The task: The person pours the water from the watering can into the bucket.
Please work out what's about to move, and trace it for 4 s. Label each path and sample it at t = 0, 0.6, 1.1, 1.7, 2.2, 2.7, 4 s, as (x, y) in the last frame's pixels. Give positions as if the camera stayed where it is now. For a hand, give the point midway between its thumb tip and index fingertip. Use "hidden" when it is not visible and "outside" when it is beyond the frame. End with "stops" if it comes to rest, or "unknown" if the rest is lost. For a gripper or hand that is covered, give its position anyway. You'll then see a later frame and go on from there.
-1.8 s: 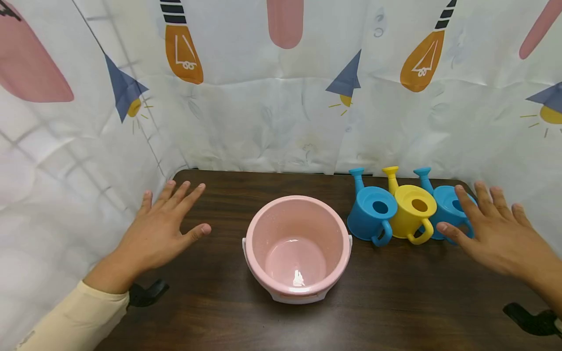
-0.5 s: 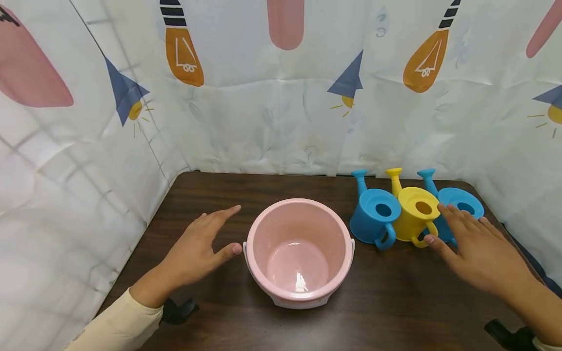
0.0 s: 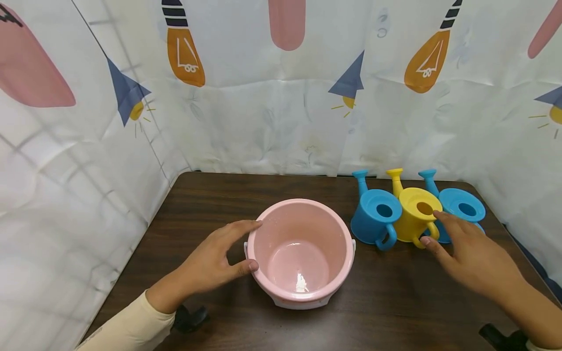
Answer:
pink plastic bucket: (300, 253) (301, 251) (300, 243) stops
left hand: (251, 246) (253, 243) (254, 234) stops
right hand: (424, 227) (414, 235) (406, 239) (390, 239) (383, 243) (380, 242) (402, 232)

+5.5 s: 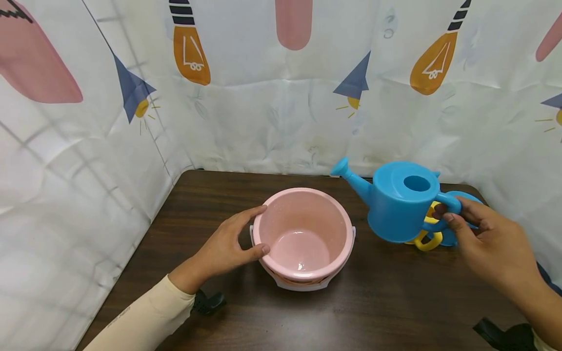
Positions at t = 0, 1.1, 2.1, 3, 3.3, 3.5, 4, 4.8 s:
blue watering can: (401, 203) (385, 211) (376, 217) (371, 215) stops
right hand: (445, 209) (429, 209) (420, 207) (407, 200) (403, 198) stops

